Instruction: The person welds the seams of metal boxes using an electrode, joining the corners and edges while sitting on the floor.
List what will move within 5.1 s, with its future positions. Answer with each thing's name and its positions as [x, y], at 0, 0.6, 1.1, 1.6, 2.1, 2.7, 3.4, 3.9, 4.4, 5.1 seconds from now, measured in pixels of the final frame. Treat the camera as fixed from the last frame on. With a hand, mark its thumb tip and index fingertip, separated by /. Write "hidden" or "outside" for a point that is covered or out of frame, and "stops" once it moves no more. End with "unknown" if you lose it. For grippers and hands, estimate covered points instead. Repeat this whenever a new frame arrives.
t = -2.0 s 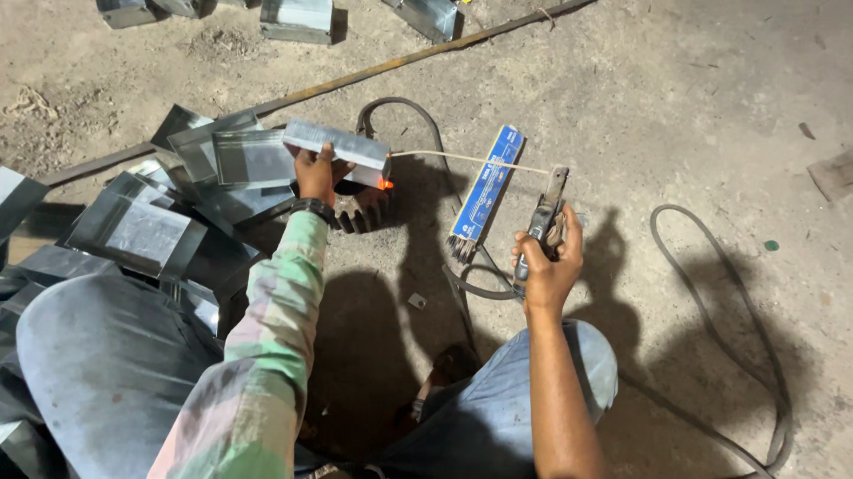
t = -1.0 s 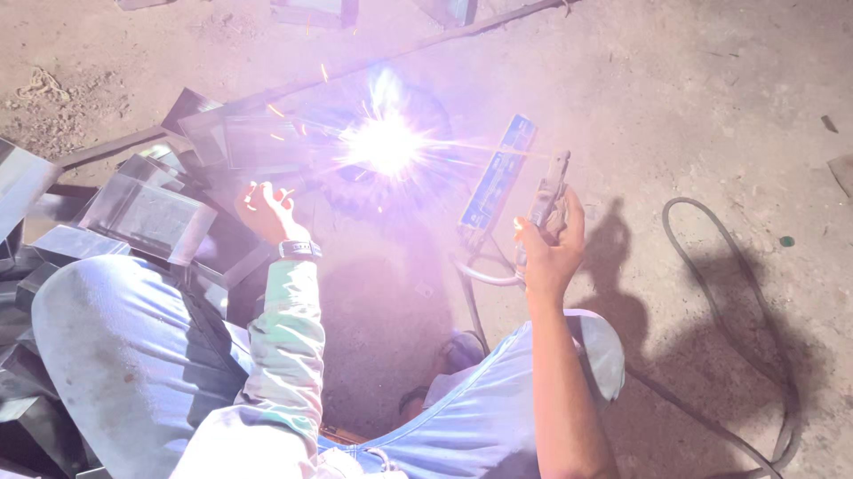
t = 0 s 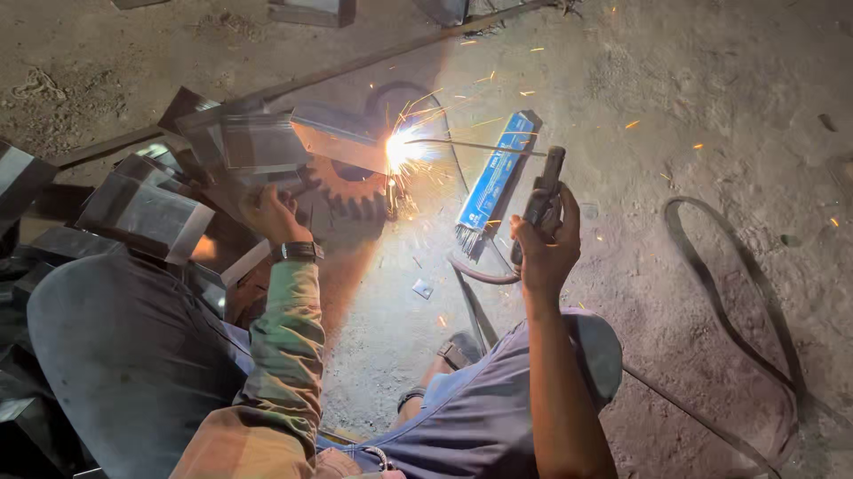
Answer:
electrode holder with welding rod: [541, 202] [539, 201] [536, 197] [541, 194] [532, 196] [533, 197] [554, 192] [554, 188] [541, 186] [540, 194]
galvanized sheet metal box: [341, 138] [341, 138] [341, 138] [341, 138] [341, 138] [341, 138] [324, 128] [331, 137] [334, 145] [336, 151]
left hand: [270, 187]/[260, 188] [267, 186]/[256, 183] [268, 185]/[255, 183] [264, 184]/[252, 182] [268, 183]/[255, 182] [272, 185]/[257, 182] [300, 109]/[293, 102] [321, 108]/[324, 104] [332, 141]/[335, 131] [261, 160]/[255, 146]
right hand: [516, 219]/[553, 185] [517, 215]/[558, 181] [514, 213]/[556, 180] [515, 212]/[560, 179] [509, 212]/[552, 177] [509, 214]/[550, 180] [526, 204]/[572, 174] [529, 201]/[577, 172] [518, 203]/[566, 173] [518, 210]/[562, 177]

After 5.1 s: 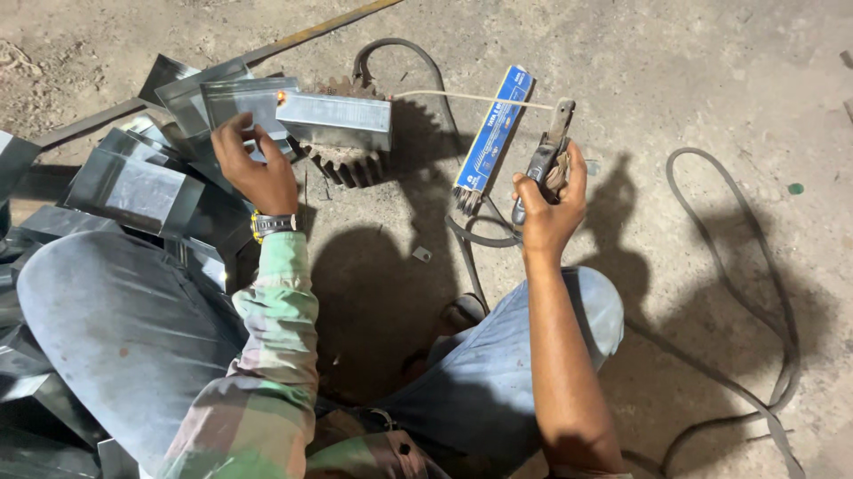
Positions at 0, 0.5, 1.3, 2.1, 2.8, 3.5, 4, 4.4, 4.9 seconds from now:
electrode holder with welding rod: [544, 160] [539, 160] [544, 160] [540, 158] [548, 160] [571, 185] [587, 185] [587, 197] [575, 186]
galvanized sheet metal box: [335, 121] [335, 121] [335, 121] [335, 121] [335, 121] [342, 131] [353, 155] hidden hidden
galvanized sheet metal box: [133, 192] [133, 192] [133, 192] [133, 192] [133, 192] [133, 192] [158, 187] [173, 184] [190, 181]
left hand: [257, 131]/[251, 115] [252, 131]/[246, 116] [253, 128]/[249, 116] [254, 131]/[247, 119] [255, 131]/[249, 119] [345, 128]/[343, 103] [341, 162]/[348, 133] outside [219, 167]/[209, 169]
right hand: [521, 176]/[566, 140] [519, 179]/[563, 142] [522, 184]/[560, 145] [517, 176]/[557, 141] [533, 173]/[582, 142] [547, 190]/[591, 165] [569, 194]/[608, 173] [573, 199]/[608, 179] [561, 189]/[595, 168]

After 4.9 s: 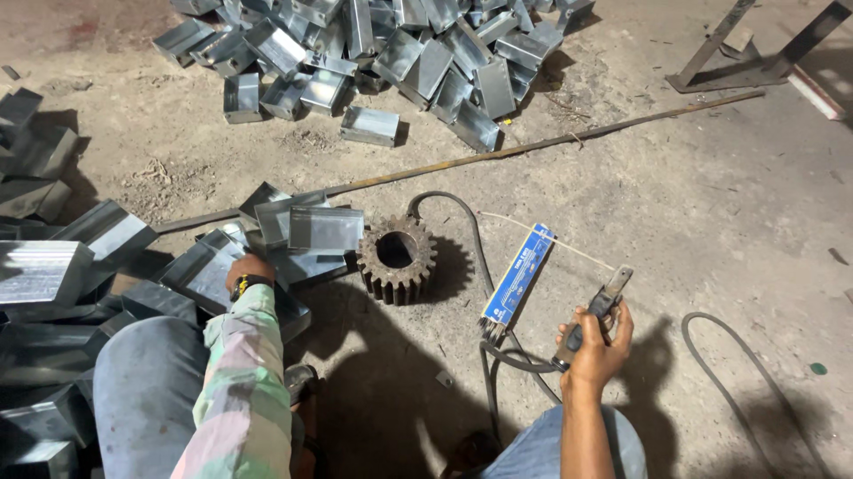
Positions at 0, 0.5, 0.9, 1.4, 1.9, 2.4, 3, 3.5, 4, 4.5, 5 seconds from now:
electrode holder with welding rod: [597, 313] [595, 313] [587, 300] [578, 296] [571, 294] [571, 294] [572, 291] [568, 285] [579, 288] [571, 285] [565, 286]
galvanized sheet metal box: [244, 277] [335, 200] [395, 232] [394, 225] [394, 225] [394, 225] [394, 225] [394, 225] [383, 213] [384, 227] [385, 236]
left hand: [266, 262]/[256, 263] [337, 212]/[321, 208] [423, 229]/[408, 224] [341, 271]/[326, 270] [318, 268]/[304, 267] [321, 268]/[307, 270] [322, 266]/[317, 263] [332, 262]/[322, 260] [376, 191]/[367, 181] [400, 216]/[402, 201] [322, 238]/[310, 231]
right hand: [584, 314]/[615, 296] [578, 316]/[612, 296] [571, 309]/[605, 287] [558, 305]/[596, 281] [553, 305]/[591, 277] [549, 306]/[585, 277] [555, 302]/[588, 272] [548, 295]/[581, 266] [557, 294]/[596, 270] [551, 295]/[590, 268] [545, 297]/[582, 268]

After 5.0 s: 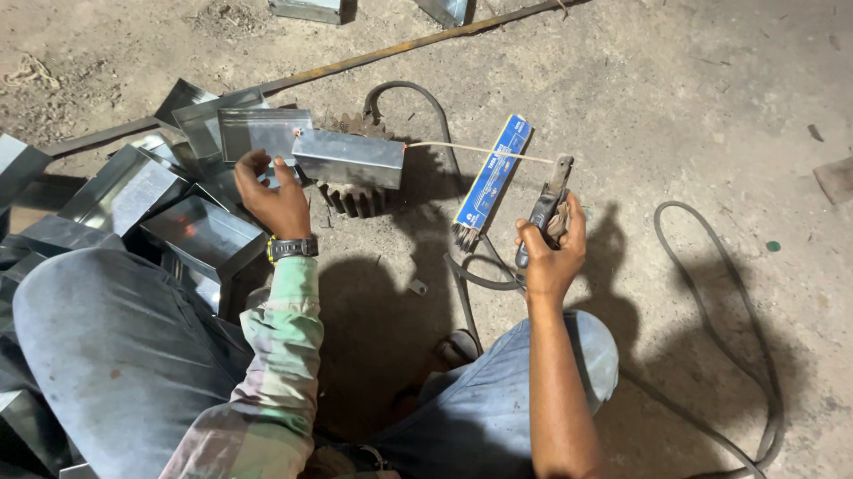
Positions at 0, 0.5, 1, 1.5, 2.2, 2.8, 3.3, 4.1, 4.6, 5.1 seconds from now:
electrode holder with welding rod: [545, 210] [541, 210] [545, 215] [543, 211] [560, 206] [545, 213] [538, 218] [531, 215] [531, 216] [527, 209]
galvanized sheet metal box: [349, 158] [349, 158] [349, 158] [349, 158] [359, 168] [354, 191] [350, 158] stops
left hand: [279, 164]/[263, 156] [285, 167]/[273, 160] [290, 169]/[277, 161] [298, 168]/[286, 161] [351, 194]/[346, 169] [339, 155]/[341, 162] [340, 151]/[343, 160] [284, 191]/[273, 190] stops
right hand: [524, 222]/[564, 190] [521, 224]/[564, 192] [522, 227]/[558, 195] [522, 223]/[562, 194] [536, 216]/[577, 190] [525, 223]/[564, 196] [518, 229]/[558, 201] [512, 232]/[548, 198] [513, 235]/[546, 201] [508, 230]/[543, 195]

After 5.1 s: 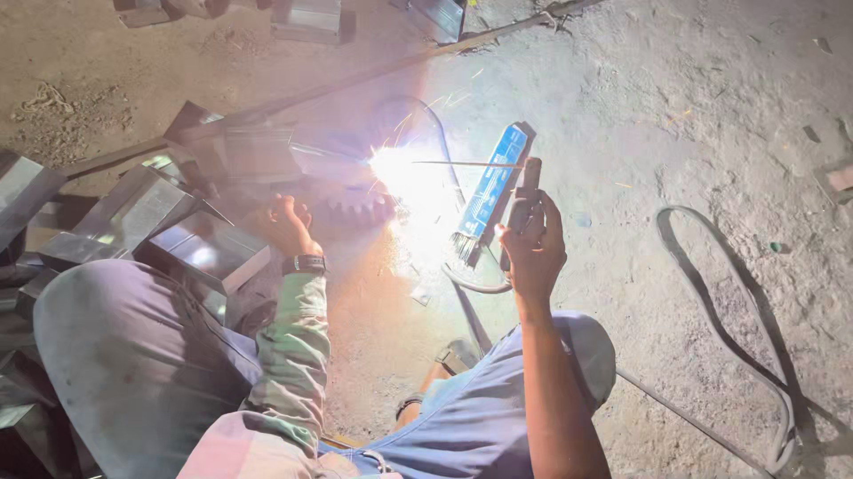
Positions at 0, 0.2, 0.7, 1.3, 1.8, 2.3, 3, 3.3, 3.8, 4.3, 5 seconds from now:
electrode holder with welding rod: [522, 210] [539, 208] [539, 211] [530, 209] [527, 207] [529, 208] [526, 208] [527, 205] [559, 216] [572, 224] [562, 224]
galvanized sheet metal box: [343, 157] [343, 157] [339, 148] [342, 163] [347, 166] [347, 166] [347, 166] [347, 166] [354, 163] [365, 174] [295, 64]
left hand: [290, 201]/[278, 201] [298, 187]/[285, 185] [331, 126]/[322, 111] [345, 137]/[344, 128] [257, 167]/[256, 165] [268, 167]/[267, 163] [282, 167]/[268, 160] [291, 166]/[271, 156] [359, 187]/[358, 139] [352, 179]/[356, 158] [284, 190]/[278, 172]
right hand: [504, 231]/[538, 196] [517, 223]/[554, 188] [518, 220]/[558, 192] [508, 220]/[548, 189] [509, 219]/[550, 188] [507, 223]/[545, 193] [504, 224]/[543, 191] [508, 226]/[543, 188] [541, 219]/[581, 198] [554, 227]/[593, 207] [551, 225]/[582, 202]

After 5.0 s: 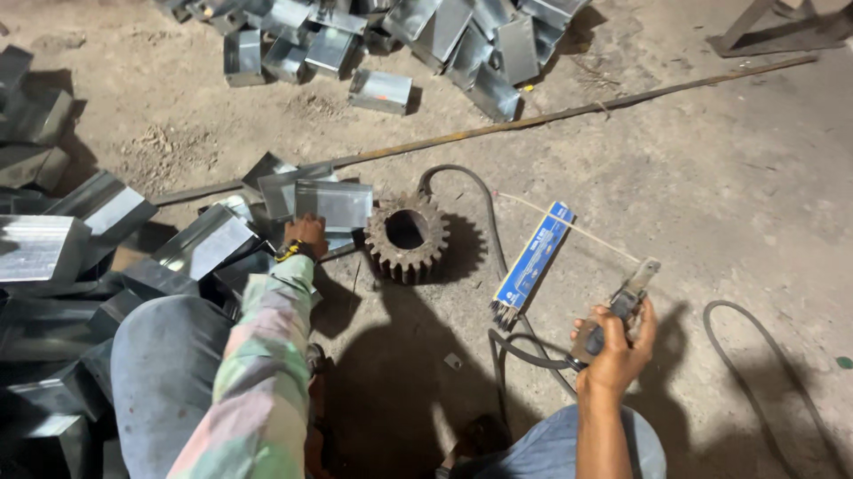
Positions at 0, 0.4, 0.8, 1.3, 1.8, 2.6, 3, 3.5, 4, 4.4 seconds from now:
electrode holder with welding rod: [617, 313] [605, 302] [604, 302] [596, 300] [589, 296] [581, 289] [583, 290] [582, 293] [579, 292] [593, 289]
galvanized sheet metal box: [354, 132] [320, 70] stops
galvanized sheet metal box: [333, 206] [324, 195] [314, 201] [402, 215] [404, 208] [404, 208] [404, 208] [404, 208] [399, 208] [394, 208]
left hand: [325, 240]/[321, 222] [332, 233]/[332, 230] [314, 199]/[310, 203] [407, 203]/[404, 199] [347, 245]/[337, 244] [335, 249]/[326, 245] [337, 250]/[326, 247] [338, 253]/[327, 248] [344, 253]/[334, 251] [373, 199]/[364, 202]
right hand: [605, 314]/[638, 291] [594, 304]/[627, 279] [590, 305]/[620, 282] [577, 307]/[616, 283] [567, 308]/[605, 280] [563, 303]/[604, 274] [563, 306]/[600, 276] [560, 309]/[595, 278] [583, 295]/[611, 278] [570, 298]/[611, 272]

